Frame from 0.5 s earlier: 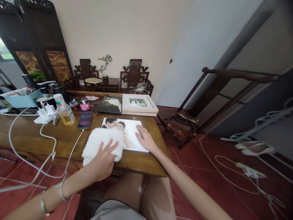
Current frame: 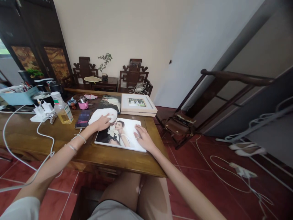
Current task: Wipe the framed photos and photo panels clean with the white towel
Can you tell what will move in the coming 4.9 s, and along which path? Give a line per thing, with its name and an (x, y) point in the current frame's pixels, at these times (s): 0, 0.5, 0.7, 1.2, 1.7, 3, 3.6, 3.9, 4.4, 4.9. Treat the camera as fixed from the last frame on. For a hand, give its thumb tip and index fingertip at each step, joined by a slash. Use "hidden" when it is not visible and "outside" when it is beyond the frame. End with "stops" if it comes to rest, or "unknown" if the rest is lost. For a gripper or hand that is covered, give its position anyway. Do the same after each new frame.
white towel: (103, 116) (106, 139) (108, 125) (110, 134) (113, 121) (119, 136) (123, 129) (125, 147) (123, 121) (111, 118)
left hand: (110, 123)/(111, 125) (111, 153)/(115, 155) (116, 134)/(118, 136) (117, 149)/(120, 150) (123, 129)/(124, 128) (130, 151)/(130, 148) (133, 140)/(134, 137) (136, 168)/(137, 164) (131, 127)/(132, 129) (119, 124)/(119, 126)
right hand: (135, 133)/(133, 127) (135, 133)/(133, 127) (135, 133)/(133, 126) (135, 133)/(133, 126) (135, 133)/(133, 127) (136, 133)/(133, 126) (139, 128)/(137, 123) (141, 127)/(135, 124) (136, 133)/(133, 127) (136, 133)/(133, 126)

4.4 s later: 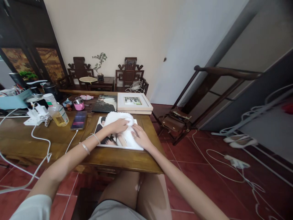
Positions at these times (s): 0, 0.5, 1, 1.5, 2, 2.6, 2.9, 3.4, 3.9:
white towel: (119, 121) (107, 118) (101, 140) (100, 117) (98, 142) (102, 120) (105, 145) (108, 119) (113, 139)
left hand: (127, 126)/(128, 128) (115, 124)/(115, 126) (104, 158)/(107, 161) (107, 124)/(108, 126) (103, 158)/(105, 161) (110, 127)/(111, 128) (113, 161)/(115, 162) (117, 126)/(118, 127) (123, 155)/(124, 153)

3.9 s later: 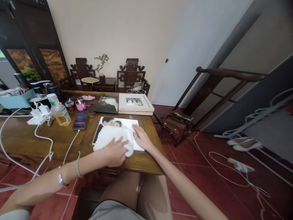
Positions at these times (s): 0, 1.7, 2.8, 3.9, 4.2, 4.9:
white towel: (114, 139) hidden (114, 120) (114, 120) (113, 145) (109, 122)

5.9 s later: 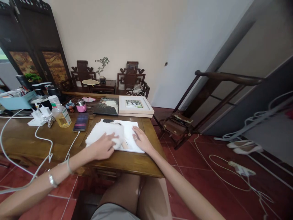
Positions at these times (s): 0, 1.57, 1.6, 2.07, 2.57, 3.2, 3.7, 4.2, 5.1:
white towel: (105, 134) hidden hidden (99, 139) (102, 121) (104, 122) (107, 147) (111, 139) (117, 128)

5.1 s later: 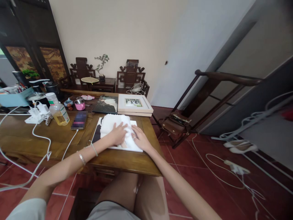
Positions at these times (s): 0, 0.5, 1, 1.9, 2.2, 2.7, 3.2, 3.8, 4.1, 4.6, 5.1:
white towel: (116, 127) (114, 130) (122, 142) (119, 121) (109, 119) (115, 134) (115, 126) (112, 142) (112, 131) (111, 134) (108, 122)
left hand: (123, 136)/(126, 135) (122, 141)/(126, 139) (128, 159)/(132, 160) (124, 124)/(125, 126) (117, 126)/(119, 126) (124, 148)/(127, 145) (123, 133)/(124, 134) (121, 156)/(125, 155) (122, 140)/(124, 141) (117, 147)/(121, 148) (116, 130)/(117, 133)
right hand: (132, 134)/(129, 127) (133, 132)/(130, 126) (139, 126)/(133, 124) (131, 133)/(129, 127) stops

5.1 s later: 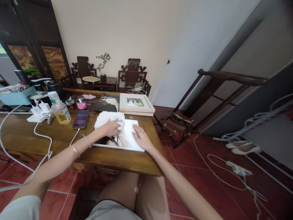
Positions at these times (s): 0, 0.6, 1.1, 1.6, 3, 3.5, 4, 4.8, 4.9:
white towel: (109, 121) (110, 144) (102, 118) (109, 138) (99, 116) (100, 143) (103, 132) (106, 119) (106, 117)
left hand: (118, 129)/(118, 132) (114, 161)/(123, 159) (107, 125)/(110, 128) (112, 154)/(119, 154) (103, 122)/(104, 126) (103, 158)/(108, 161) unknown

